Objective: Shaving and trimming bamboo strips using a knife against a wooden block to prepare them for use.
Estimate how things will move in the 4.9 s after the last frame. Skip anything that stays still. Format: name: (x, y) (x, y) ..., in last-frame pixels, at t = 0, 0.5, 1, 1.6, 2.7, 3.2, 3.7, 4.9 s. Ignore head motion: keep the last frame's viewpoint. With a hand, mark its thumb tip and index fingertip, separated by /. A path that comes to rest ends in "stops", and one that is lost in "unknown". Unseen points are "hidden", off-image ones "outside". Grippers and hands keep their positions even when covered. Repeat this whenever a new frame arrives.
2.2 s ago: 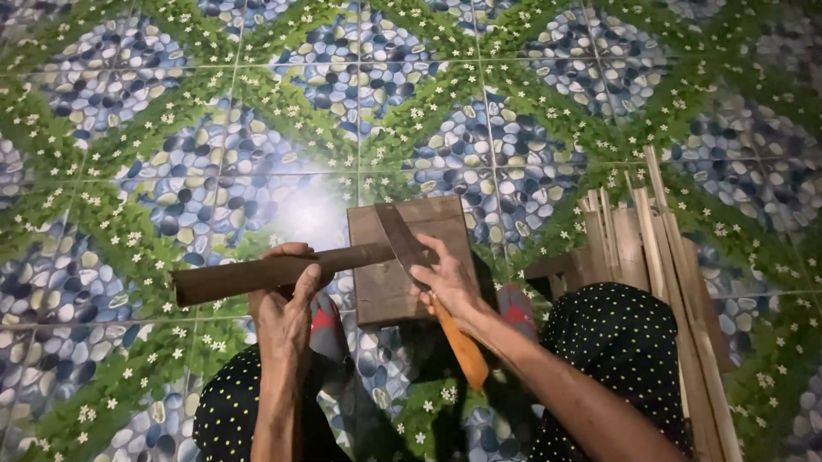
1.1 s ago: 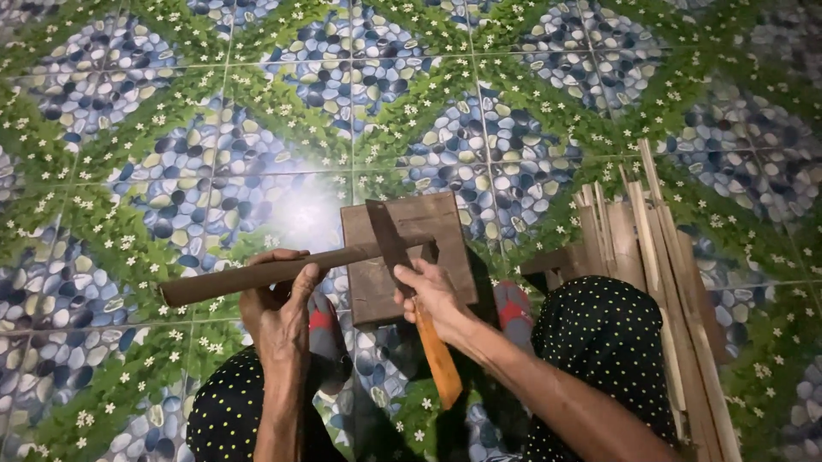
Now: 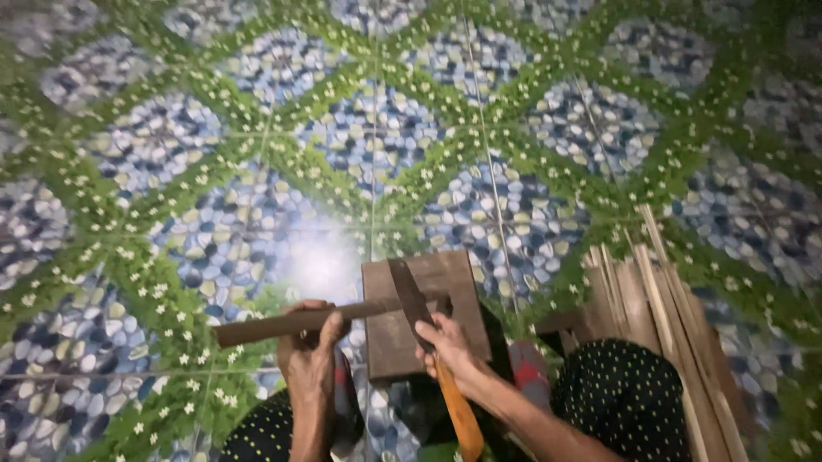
knife with orange handle: (432, 349) (426, 336) (421, 328) (430, 333) (427, 324) (431, 312) (430, 327) (464, 334)
wide dark bamboo strip: (326, 318) (337, 318) (339, 318) (341, 318) (347, 319) (353, 315) (360, 310) (328, 323)
left hand: (336, 314)/(323, 309) (341, 313)/(334, 307) (342, 311)/(335, 309) (348, 314)/(344, 305) (363, 314)/(356, 306) unknown
right hand: (415, 325)/(420, 330) (418, 325)/(419, 332) (416, 323)/(414, 329) (421, 321)/(425, 329) (422, 317)/(421, 322) (428, 308)/(431, 307) (421, 318)/(431, 309) (458, 313)/(457, 315)

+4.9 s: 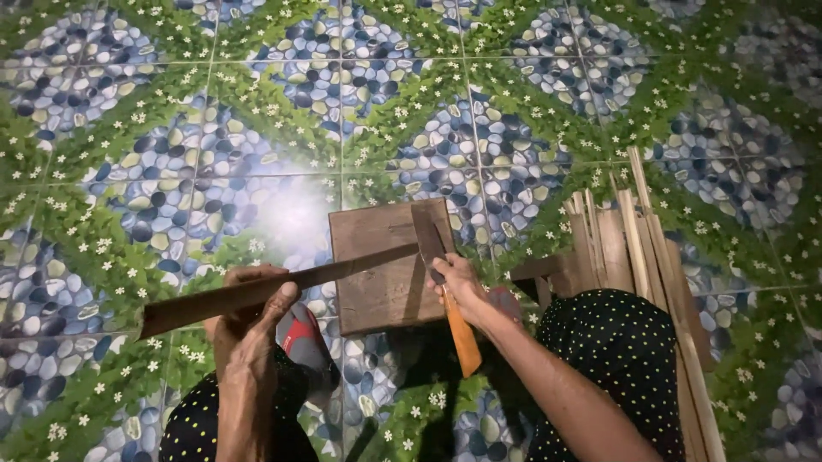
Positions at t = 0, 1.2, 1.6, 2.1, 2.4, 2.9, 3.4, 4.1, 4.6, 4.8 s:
knife with orange handle: (442, 282) (400, 306) (421, 294) (418, 272) (453, 272) (449, 281) (422, 302) (417, 297) (407, 304) (399, 307)
wide dark bamboo strip: (285, 284) (290, 285) (290, 280) (285, 286) (291, 283) (304, 278) (298, 281) (298, 278) (295, 278) (291, 277)
left hand: (291, 288)/(275, 278) (309, 281)/(289, 272) (308, 276)/(288, 266) (308, 277)/(283, 280) (303, 277)/(294, 286) (321, 280)/(316, 262) (315, 273)/(304, 254) (309, 276)/(295, 258) (275, 280)/(255, 273) (276, 281)/(257, 272)
right hand: (435, 261)/(434, 263) (380, 284)/(383, 286) (404, 275)/(405, 271) (415, 286)/(417, 258) (440, 256)/(433, 251) (441, 264)/(454, 252) (403, 274)/(408, 280) (398, 270)/(407, 281) (392, 283)/(397, 294) (384, 286)/(380, 291)

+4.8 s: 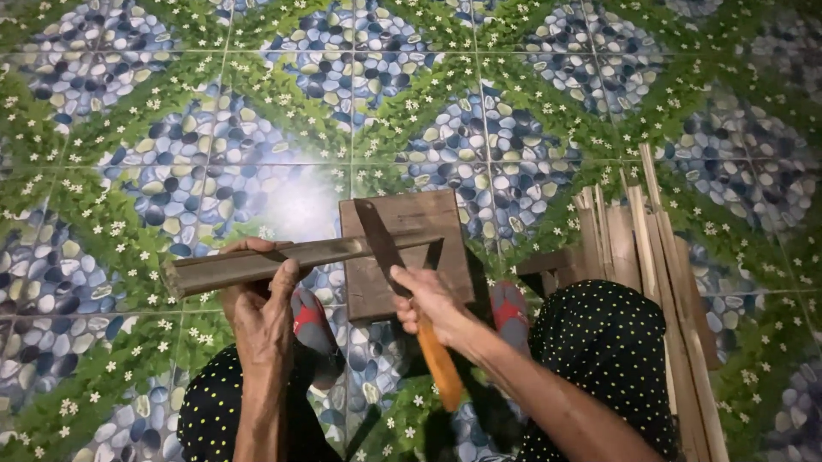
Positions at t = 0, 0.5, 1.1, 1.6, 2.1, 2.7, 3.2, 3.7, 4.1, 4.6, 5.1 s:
knife with orange handle: (406, 294) (404, 296) (411, 290) (401, 293) (434, 286) (415, 298) (409, 292) (418, 283) (418, 284) (410, 291) (406, 290)
left hand: (289, 258)/(270, 250) (298, 251)/(273, 240) (295, 256)/(269, 245) (294, 256)/(266, 248) (287, 255)/(262, 250) (275, 255)/(262, 254) (287, 252)/(259, 247) (304, 252)/(287, 256) (302, 253)/(292, 241) (299, 259)/(290, 256) (304, 254)/(298, 263)
right hand: (392, 273)/(387, 278) (386, 272)/(391, 282) (394, 265)/(398, 277) (388, 268)/(395, 281) (421, 263)/(422, 273) (401, 271)/(406, 288) (395, 266)/(397, 277) (402, 258)/(402, 267) (404, 260)/(403, 267) (393, 265)/(399, 277) (388, 265)/(393, 277)

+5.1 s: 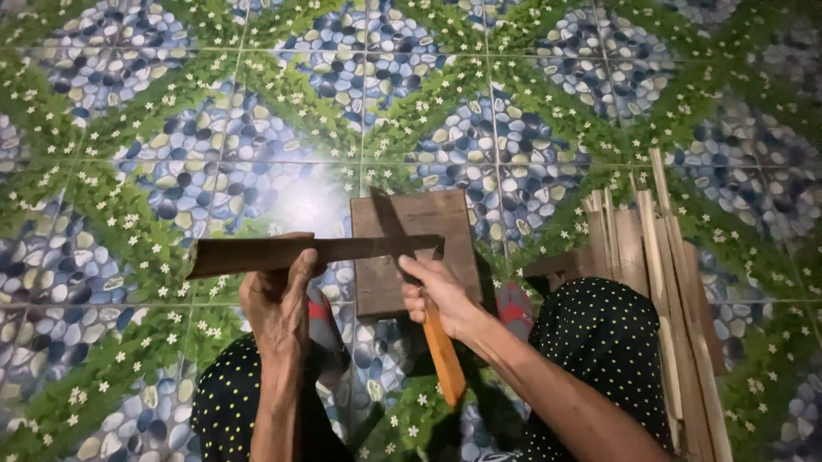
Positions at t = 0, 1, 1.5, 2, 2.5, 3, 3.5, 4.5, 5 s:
knife with orange handle: (416, 285) (418, 269) (435, 263) (437, 253) (456, 258) (446, 280) (437, 285) (407, 294) (403, 299)
wide dark bamboo strip: (316, 250) (324, 248) (336, 254) (333, 256) (321, 251) (314, 252) (297, 251) stops
left hand: (320, 245)/(313, 254) (317, 252)/(312, 240) (336, 259)/(333, 248) (330, 261)/(330, 249) (318, 258)/(316, 237) (326, 259)/(308, 242) (313, 238)/(288, 240) (312, 234)/(287, 238) (307, 232)/(287, 237)
right hand: (399, 259)/(403, 272) (415, 273)/(407, 250) (448, 282)/(439, 270) (449, 279)/(443, 257) (457, 253)/(451, 266) (440, 261)/(436, 262) (427, 263)/(429, 265) (392, 271)/(397, 279) (388, 273)/(388, 277)

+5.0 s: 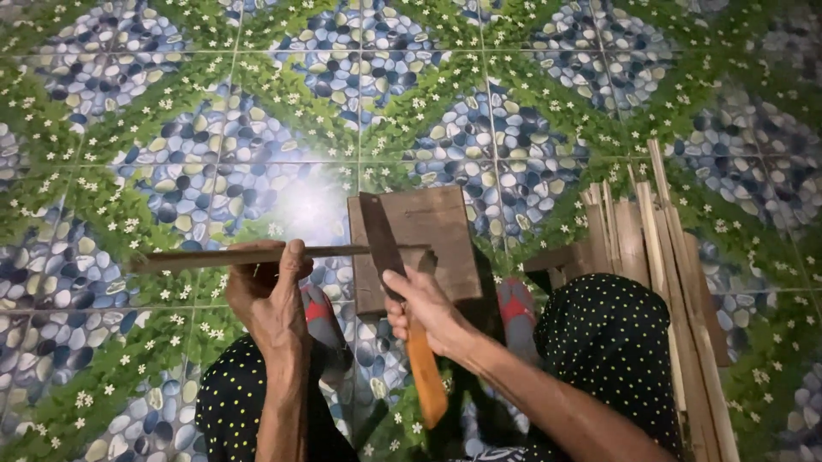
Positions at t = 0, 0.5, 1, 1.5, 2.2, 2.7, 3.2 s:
knife with orange handle: (401, 300) (402, 286) (440, 239) (451, 241) (430, 307) (441, 290) (426, 293)
wide dark bamboo strip: (285, 254) (289, 256) (407, 192) (394, 211) (304, 250) (304, 255) (311, 255)
left hand: (301, 237)/(282, 243) (312, 239)/(302, 247) (390, 255)/(357, 215) (408, 265)/(391, 238) (316, 243)/(323, 234) (325, 252)/(325, 248) (327, 250)/(326, 253)
right hand: (385, 275)/(385, 279) (387, 267)/(400, 262) (415, 229)/(419, 243) (448, 205)/(439, 202) (431, 285)/(437, 284) (432, 267)/(435, 271) (405, 264)/(411, 274)

